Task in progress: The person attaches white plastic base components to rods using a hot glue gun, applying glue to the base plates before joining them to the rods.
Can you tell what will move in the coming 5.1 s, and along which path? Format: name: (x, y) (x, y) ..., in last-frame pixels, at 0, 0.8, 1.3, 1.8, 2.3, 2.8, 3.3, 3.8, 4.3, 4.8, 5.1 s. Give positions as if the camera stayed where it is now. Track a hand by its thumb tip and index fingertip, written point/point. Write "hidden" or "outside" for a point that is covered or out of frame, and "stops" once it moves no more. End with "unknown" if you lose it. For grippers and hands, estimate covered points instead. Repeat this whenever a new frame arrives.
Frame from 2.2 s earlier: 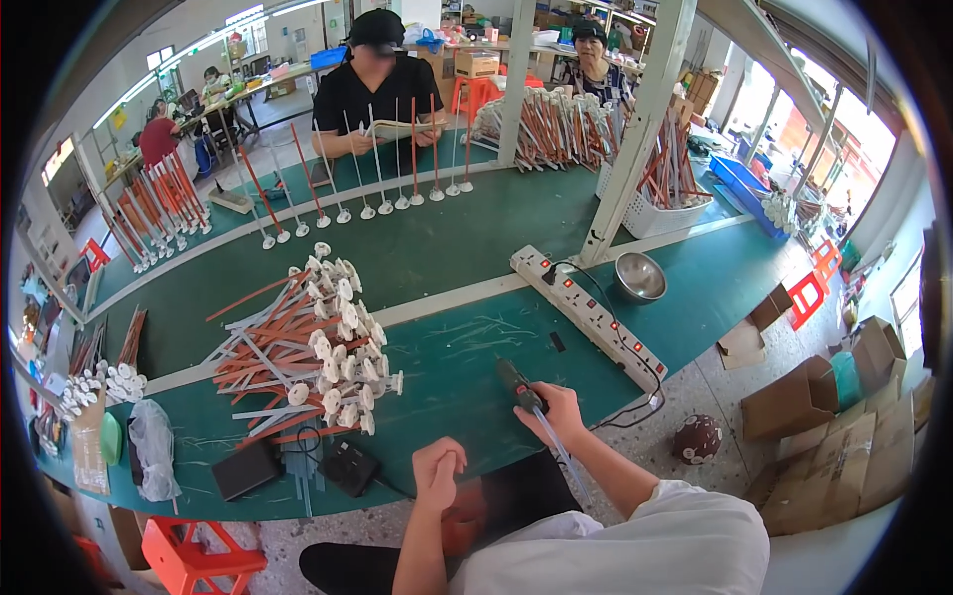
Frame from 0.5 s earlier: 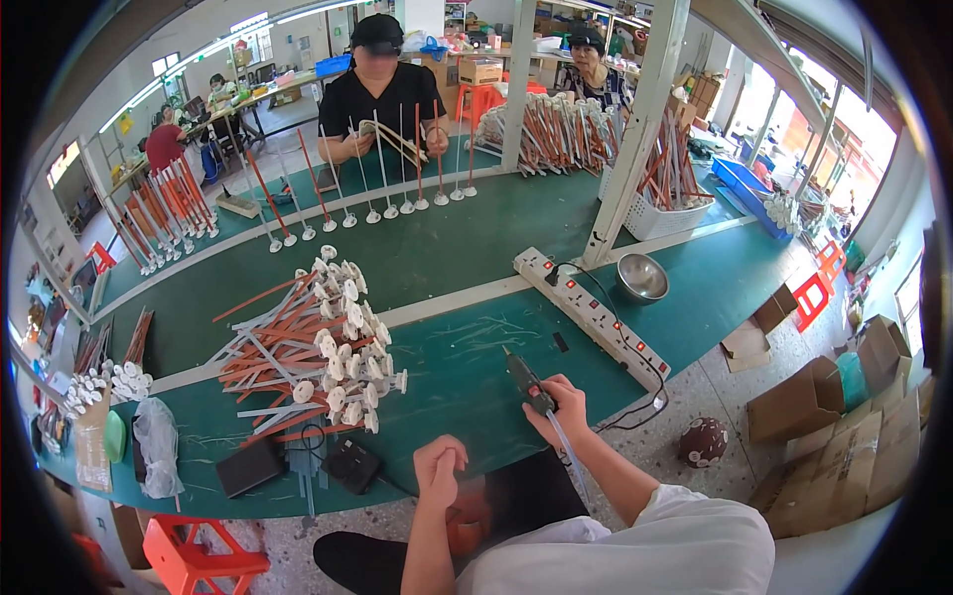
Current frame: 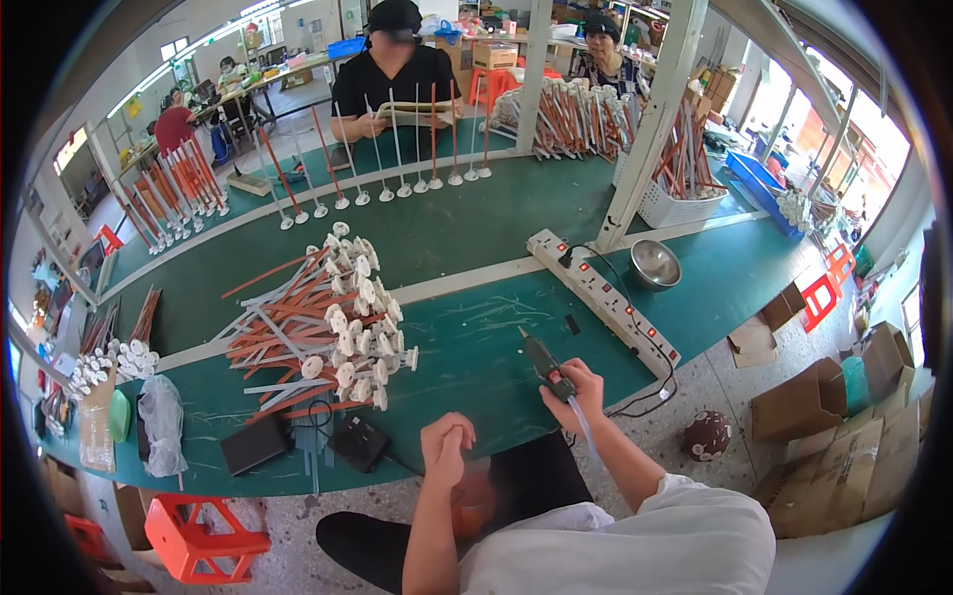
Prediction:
dark green hot glue gun: (548, 367) (574, 356) (575, 355) (573, 355) (572, 354) (569, 358) (567, 356) (591, 298) (602, 362) (594, 348) (526, 311)
right hand: (548, 390)/(556, 376) (570, 380)/(580, 368) (570, 379)/(580, 366) (571, 380)/(579, 363) (570, 377)/(578, 361) (568, 383)/(576, 363) (572, 374)/(575, 357) (579, 335)/(580, 314) (590, 382)/(593, 376) (575, 371)/(577, 357) (519, 338)/(523, 327)

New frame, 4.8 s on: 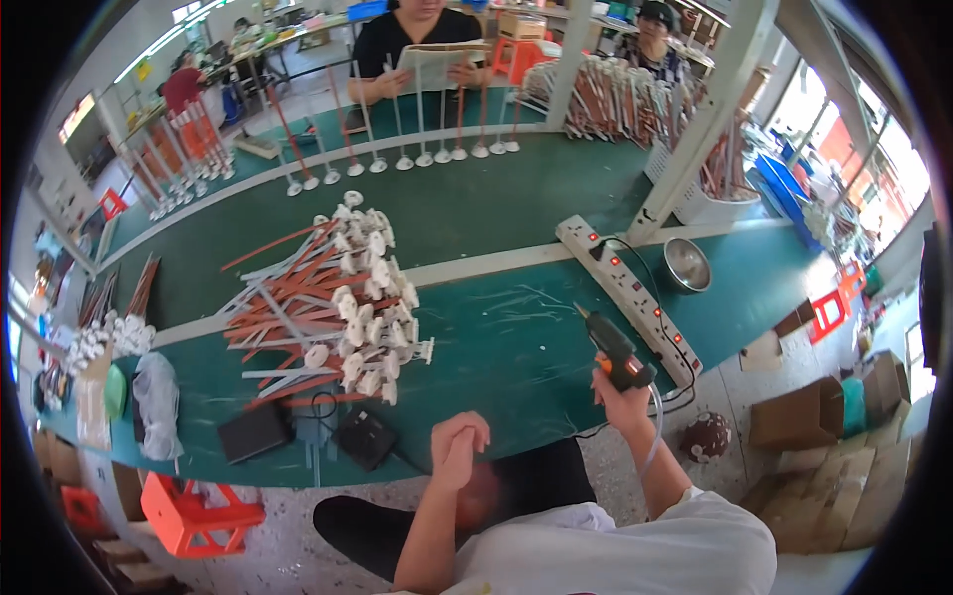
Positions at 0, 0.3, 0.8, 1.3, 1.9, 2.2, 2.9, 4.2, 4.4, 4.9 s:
dark green hot glue gun: (615, 350) (549, 306) (604, 333) (601, 332) (619, 326) (617, 325) (606, 326) (582, 323) (583, 326) (582, 333)
right hand: (594, 372)/(597, 357) (540, 334)/(544, 322) (589, 373)/(594, 340) (588, 370)/(591, 344) (618, 354)/(600, 339) (611, 357)/(599, 340) (595, 365)/(592, 341) (575, 355)/(577, 344) (573, 358)/(576, 348) (572, 365)/(578, 348)

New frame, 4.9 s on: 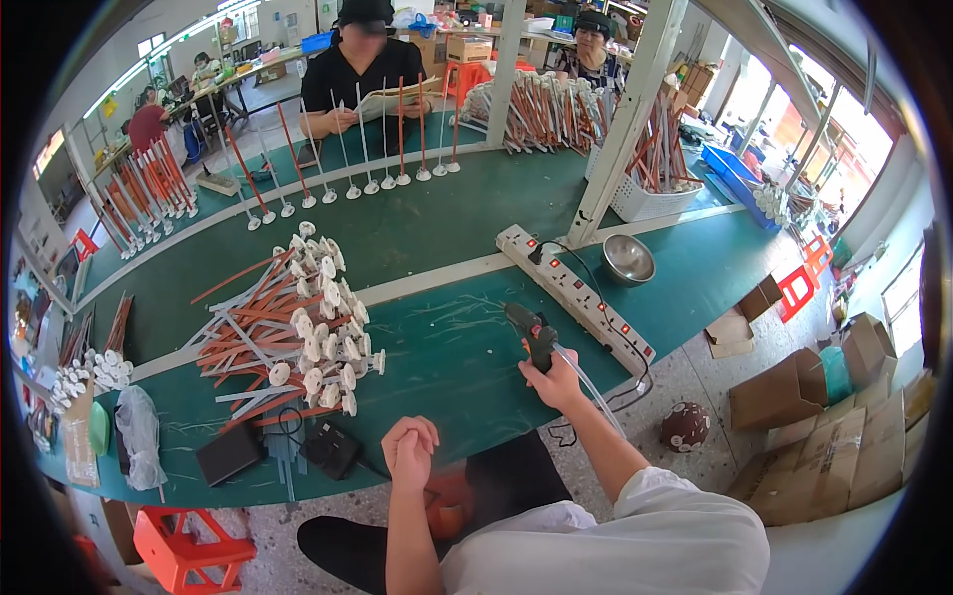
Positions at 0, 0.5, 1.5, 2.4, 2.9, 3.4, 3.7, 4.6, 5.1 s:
dark green hot glue gun: (533, 333) (553, 326) (514, 335) (519, 329) (517, 326) (508, 335) (513, 334) (529, 438) (512, 457)
gray LED strip with round white base: (250, 342) (250, 342) (250, 342) (250, 342) (238, 344) (222, 415) (362, 343) (381, 410) (370, 404)
left hand: (419, 431)/(430, 440) (421, 427)/(432, 434) (406, 425)/(417, 437) (244, 302)/(237, 302) (256, 343)/(256, 353) (290, 431)/(283, 431) (417, 381)/(406, 382) (439, 426)/(435, 423) (442, 427)/(438, 426)
right hand: (526, 365)/(531, 349) (542, 361)/(541, 339) (514, 363)/(520, 341) (516, 361)/(517, 340) (515, 359)/(516, 335) (506, 364)/(516, 348) (508, 364)/(517, 347) (525, 465)/(521, 445) (516, 480)/(523, 476)

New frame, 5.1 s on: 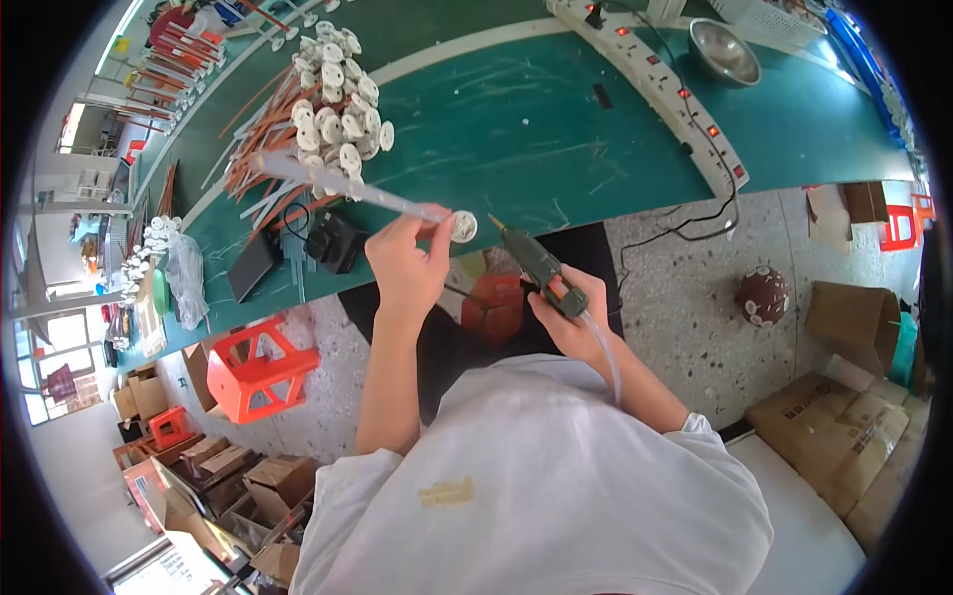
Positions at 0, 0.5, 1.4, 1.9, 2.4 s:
dark green hot glue gun: (539, 266) (506, 300) (510, 289) stops
gray LED strip with round white base: (365, 192) (347, 204) (337, 204) (338, 203) (345, 196)
right hand: (538, 297)/(548, 293) (516, 323)/(516, 303) (510, 310)/(514, 295) (518, 305)/(523, 297) (516, 309)/(523, 302)

